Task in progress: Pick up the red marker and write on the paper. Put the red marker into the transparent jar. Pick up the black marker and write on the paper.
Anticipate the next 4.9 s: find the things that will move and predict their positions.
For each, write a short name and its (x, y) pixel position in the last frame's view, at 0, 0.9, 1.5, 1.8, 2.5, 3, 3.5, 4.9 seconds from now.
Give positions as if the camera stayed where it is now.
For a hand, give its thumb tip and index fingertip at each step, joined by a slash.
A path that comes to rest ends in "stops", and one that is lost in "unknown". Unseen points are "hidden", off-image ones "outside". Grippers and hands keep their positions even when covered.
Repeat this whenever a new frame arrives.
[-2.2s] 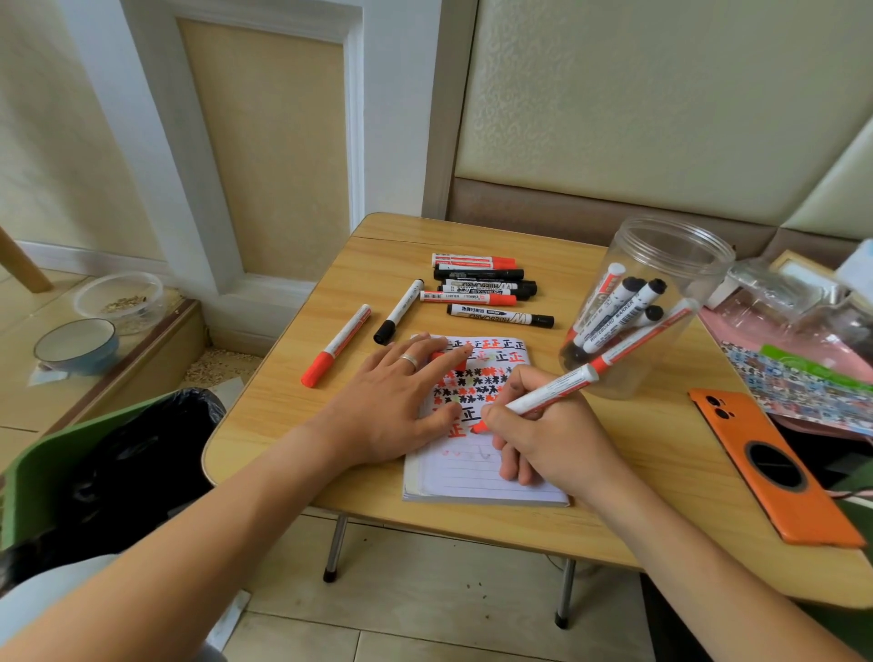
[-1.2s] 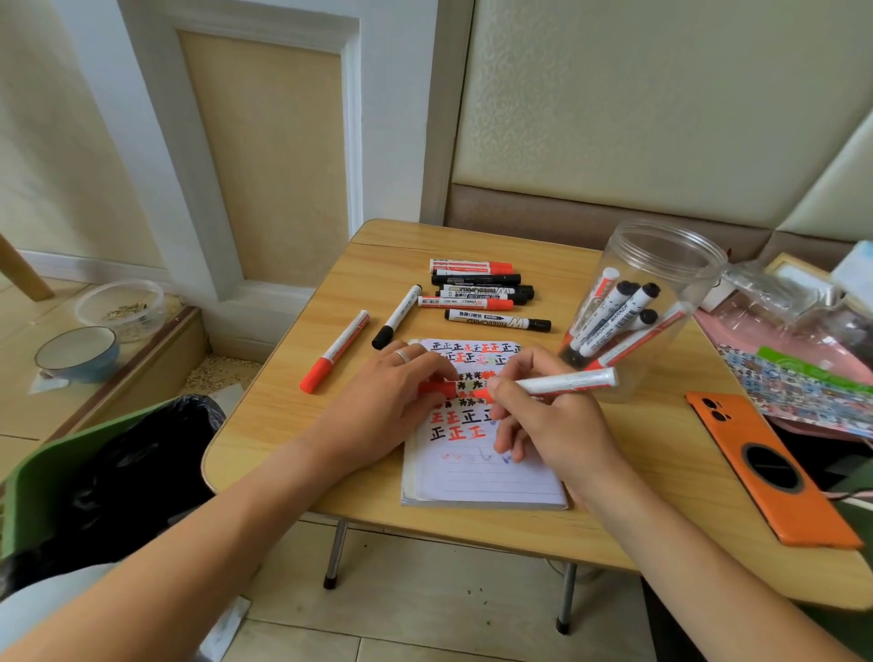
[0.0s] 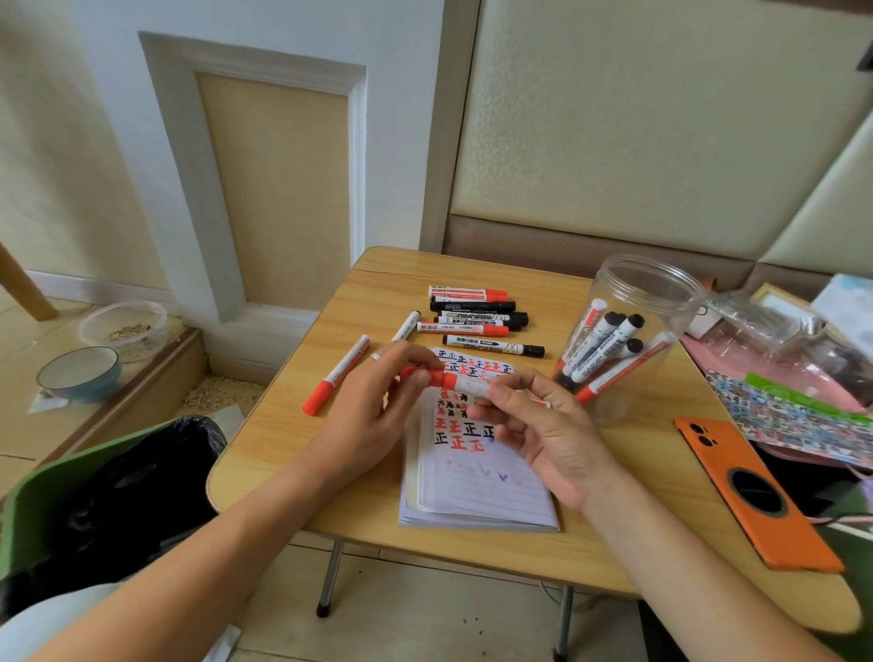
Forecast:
red-capped white marker: (471, 386) (469, 407) (475, 412) (477, 411) (692, 222) (596, 329) hidden hidden
black-capped white marker: (492, 345) (492, 345) (492, 345) (492, 345) (492, 345) (492, 345) (492, 345) (499, 363)
left hand: (426, 372)/(436, 368) (455, 406)/(447, 403) (459, 416)/(447, 411) (462, 415)/(456, 396) (450, 407)/(463, 390) (452, 406)/(461, 389) (441, 407)/(454, 378) (461, 401)/(457, 381)
right hand: (489, 396)/(495, 386) (468, 402)/(470, 406) (478, 401)/(487, 419) (482, 393)/(488, 414) (733, 187)/(734, 161) (586, 284)/(621, 321) (482, 415)/(477, 391) (492, 364)/(493, 364)

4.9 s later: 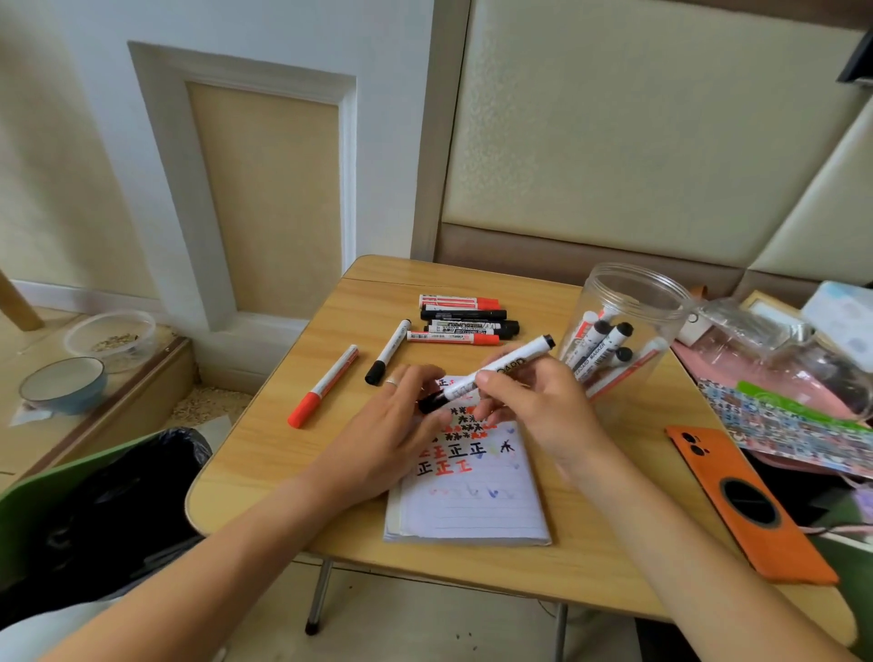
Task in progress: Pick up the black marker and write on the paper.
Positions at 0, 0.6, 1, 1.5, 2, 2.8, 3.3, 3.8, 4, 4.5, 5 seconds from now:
black-capped white marker: (487, 373) (482, 430) (464, 434) (486, 413) (508, 393) (548, 422) (541, 423) stops
left hand: (450, 412)/(446, 391) (457, 417)/(448, 442) (454, 421)/(453, 436) (454, 423)/(453, 440) (443, 430)/(447, 420) (457, 444)/(470, 414) (458, 444)/(470, 412) (458, 446)/(472, 405) stops
right hand: (480, 374)/(481, 374) (463, 429)/(467, 421) (446, 441)/(454, 428) (444, 439)/(451, 431) (508, 396)/(495, 376) (501, 412)/(495, 409) (485, 440)/(506, 444) (485, 442)/(505, 446) (483, 444)/(505, 448) (490, 440)/(507, 445) (492, 442)/(507, 447)

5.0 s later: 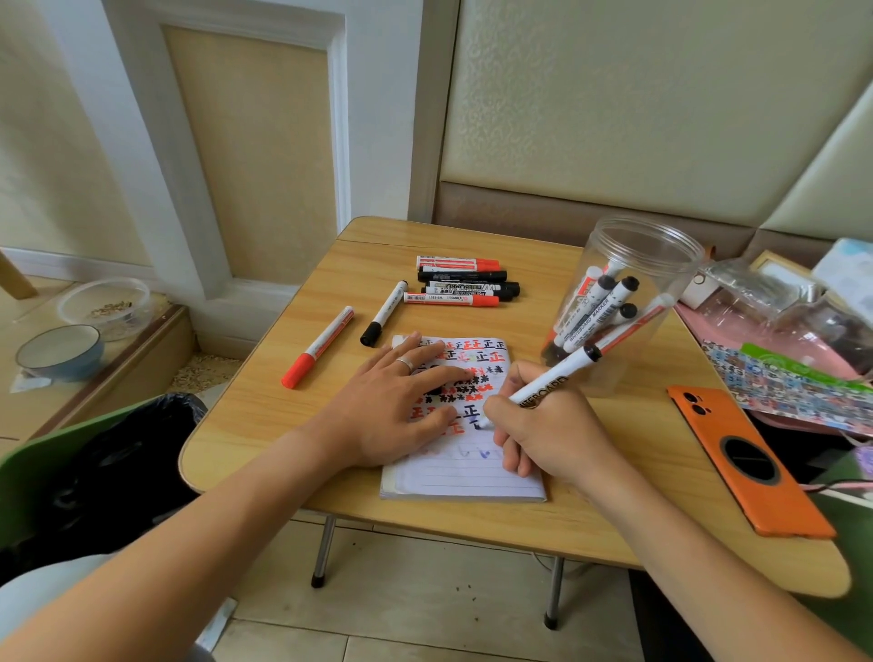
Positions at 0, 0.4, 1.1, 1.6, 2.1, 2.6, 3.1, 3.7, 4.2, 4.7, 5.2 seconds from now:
black-capped white marker: (537, 388) (539, 385) (532, 392) (541, 382) (525, 369) (497, 366) (466, 374) (464, 379) (553, 278) (695, 197) (611, 284)
left hand: (454, 406)/(470, 365) (454, 406)/(470, 366) (453, 407)/(469, 367) (431, 394)/(472, 365) (438, 376)/(452, 371) (444, 377)/(447, 366) (452, 383)/(453, 354) (441, 376)/(437, 379) (448, 395)/(458, 373) (448, 400)/(458, 377) (449, 401)/(458, 381)
right hand: (490, 402)/(505, 407) (490, 399)/(505, 404) (480, 407)/(498, 410) (492, 402)/(512, 406) (466, 369)/(481, 372) (491, 325)/(468, 345) (465, 362)/(465, 372) (454, 381)/(466, 377) (577, 235)/(594, 224) (733, 149)/(737, 136) (645, 206)/(640, 231)

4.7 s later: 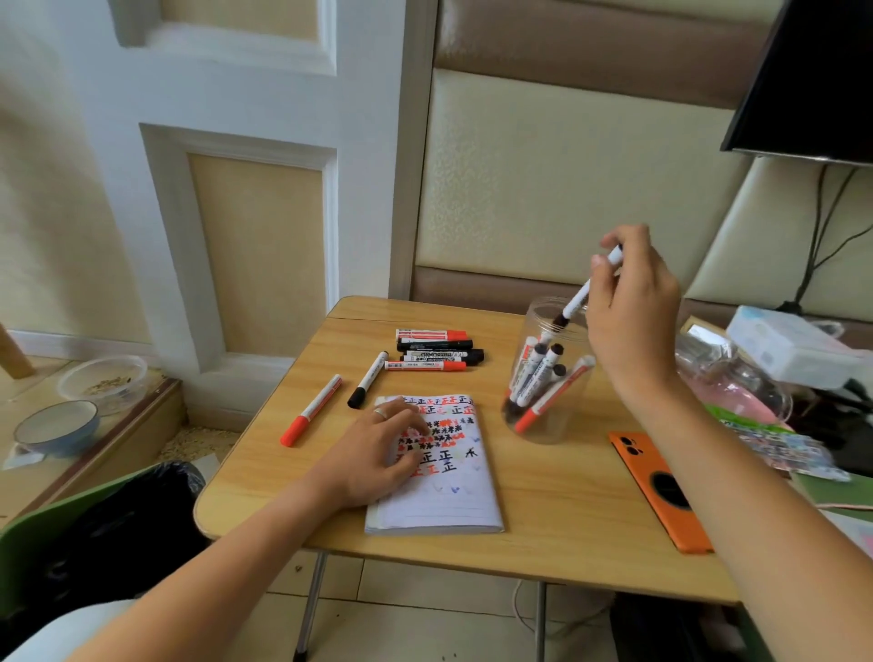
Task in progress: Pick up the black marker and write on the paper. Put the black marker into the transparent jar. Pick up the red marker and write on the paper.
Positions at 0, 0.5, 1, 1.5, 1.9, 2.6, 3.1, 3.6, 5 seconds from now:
black-capped white marker: (587, 288) (545, 350) hidden hidden hidden hidden hidden hidden hidden
red-capped white marker: (426, 366) (426, 366) (426, 366) (420, 365) (420, 368) (452, 392) (462, 437) (445, 442) (495, 423)
left hand: (421, 449)/(430, 430) (422, 451)/(430, 433) (416, 431)/(419, 425) (413, 433)/(422, 403) (417, 434)/(422, 402) (428, 433)/(428, 419) (430, 431)/(428, 437) (423, 432)/(423, 441) (449, 472)/(451, 435)
right hand: (604, 258)/(607, 249) (560, 292)/(562, 309) (528, 301)/(540, 302) (444, 356)/(436, 349) (437, 363)/(433, 357) (434, 409)/(438, 396) (468, 429)/(470, 430) (433, 445)/(433, 434) (482, 423)/(470, 395)

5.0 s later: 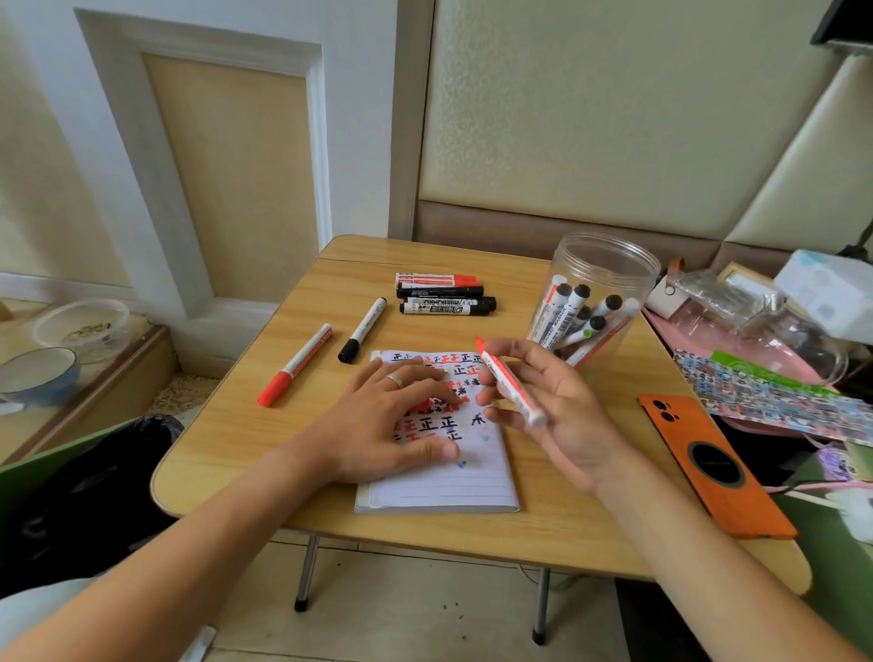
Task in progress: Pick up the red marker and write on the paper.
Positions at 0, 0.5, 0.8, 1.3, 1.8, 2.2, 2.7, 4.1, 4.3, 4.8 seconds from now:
red-capped white marker: (511, 385) (535, 392) (527, 403) (520, 404) (526, 401) (524, 404) (526, 403) (519, 386) (510, 386) (467, 386)
left hand: (455, 443)/(458, 397) (454, 456)/(467, 396) (456, 458)/(465, 399) (455, 460)/(464, 398) (454, 459)/(465, 398) (455, 460)/(465, 400) (455, 460)/(465, 400) (416, 395)/(451, 359) (415, 400)/(437, 345) (416, 394)/(429, 355)
right hand: (495, 385)/(482, 352) (492, 386)/(490, 381) (473, 404)/(488, 414) (473, 410)/(488, 420) (482, 407)/(494, 415) (476, 410)/(491, 421) (482, 406)/(494, 418) (463, 382)/(481, 387) (456, 381)/(474, 388) (498, 340)/(484, 363)

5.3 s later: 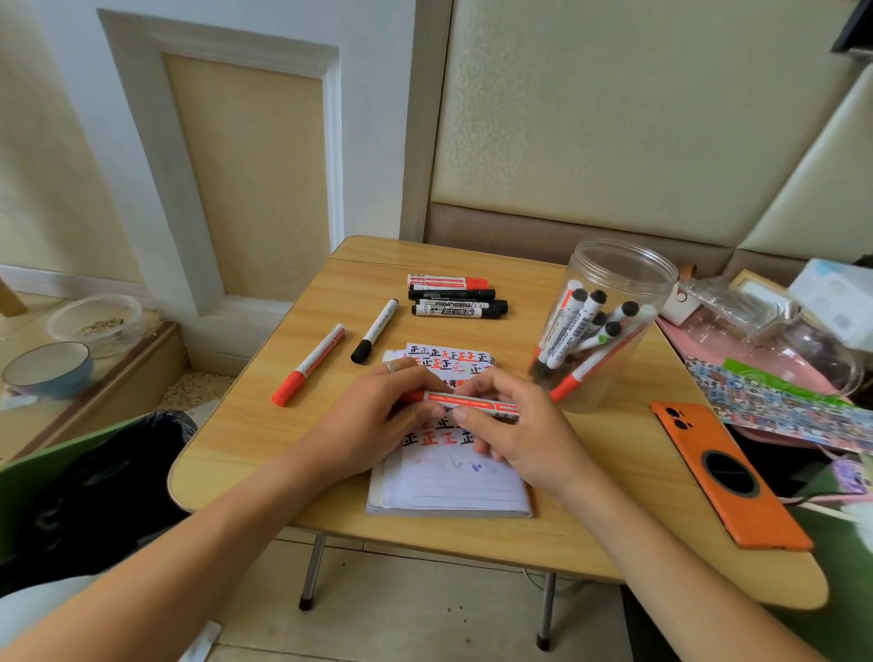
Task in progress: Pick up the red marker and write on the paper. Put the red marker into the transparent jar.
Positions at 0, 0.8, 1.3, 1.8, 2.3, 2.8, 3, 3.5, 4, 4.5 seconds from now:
red-capped white marker: (467, 403) (465, 400) (584, 278) (694, 198) (573, 319) hidden hidden hidden hidden hidden
bunch of red and black markers: (454, 296) (454, 296) (454, 296) (454, 296) (454, 296) (454, 296) (454, 296) (436, 296) (439, 315) (438, 332)
left hand: (445, 404)/(449, 391) (443, 399)/(438, 396) (437, 409)/(446, 380) (441, 412)/(449, 383) (437, 413)/(447, 381) (423, 395)/(439, 381) stops
right hand: (456, 410)/(461, 400) (467, 401)/(464, 391) (617, 248)/(630, 224) (740, 172)/(757, 142) (567, 271)/(600, 289) (480, 289)/(470, 272) (474, 315)/(467, 274) (431, 276)/(448, 254) (438, 302)/(450, 292) (440, 320)/(449, 302)

